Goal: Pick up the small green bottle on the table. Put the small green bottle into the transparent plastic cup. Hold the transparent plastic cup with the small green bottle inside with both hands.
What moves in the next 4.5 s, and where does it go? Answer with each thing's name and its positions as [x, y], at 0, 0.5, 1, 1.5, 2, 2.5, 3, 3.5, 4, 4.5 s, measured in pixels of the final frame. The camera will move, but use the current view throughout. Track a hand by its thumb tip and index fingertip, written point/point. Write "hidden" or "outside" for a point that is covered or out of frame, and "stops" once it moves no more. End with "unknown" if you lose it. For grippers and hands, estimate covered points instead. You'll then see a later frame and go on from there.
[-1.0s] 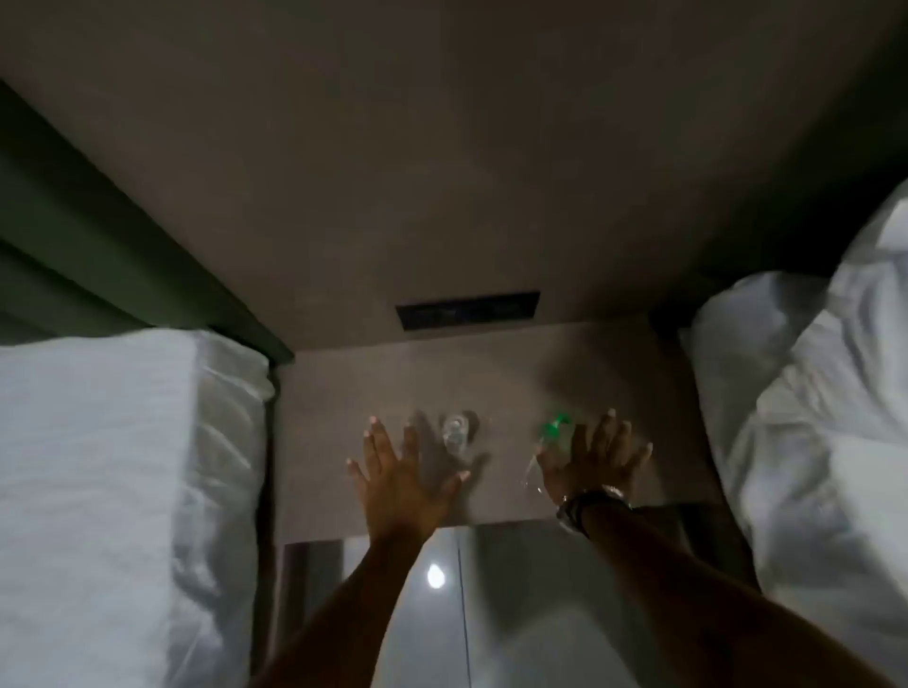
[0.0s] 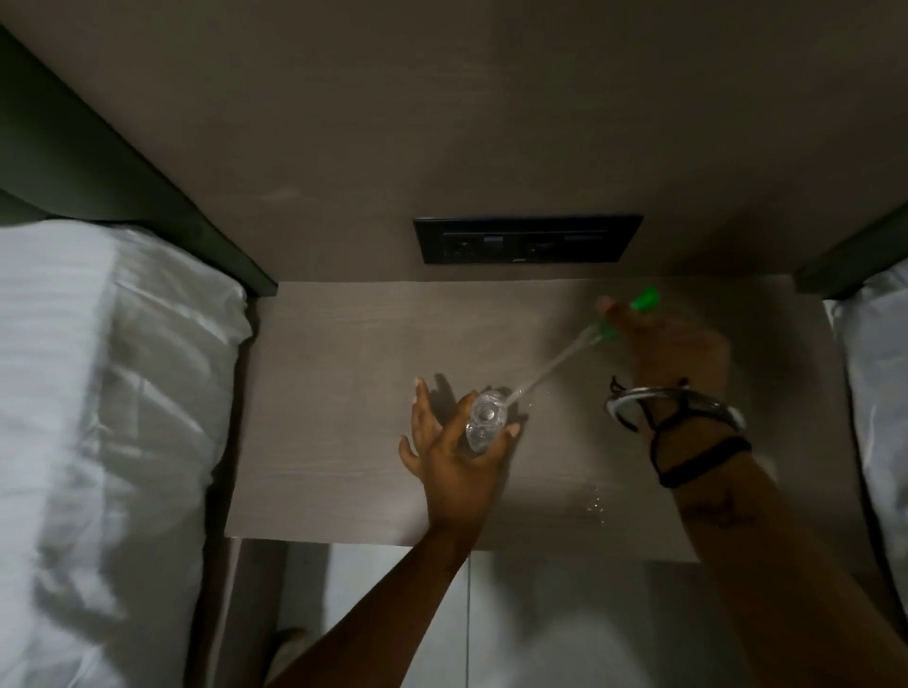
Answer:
green pump cap with tube: [619, 319] [506, 384] [509, 400] [500, 411] [506, 388] [509, 411] stops
left hand: [524, 428]/[491, 392] [523, 431]/[500, 393] [522, 435]/[507, 391] [515, 435]/[503, 390] [516, 433]/[504, 376] [515, 441]/[505, 385] [508, 450]/[509, 389] stops
right hand: [603, 310]/[607, 319] [493, 413]/[507, 393] [494, 425]/[507, 393] [486, 450]/[514, 401] [516, 437]/[527, 407] [514, 452]/[518, 438] [491, 436]/[512, 392] [500, 433]/[498, 411] [493, 428]/[503, 407] [495, 435]/[507, 398]

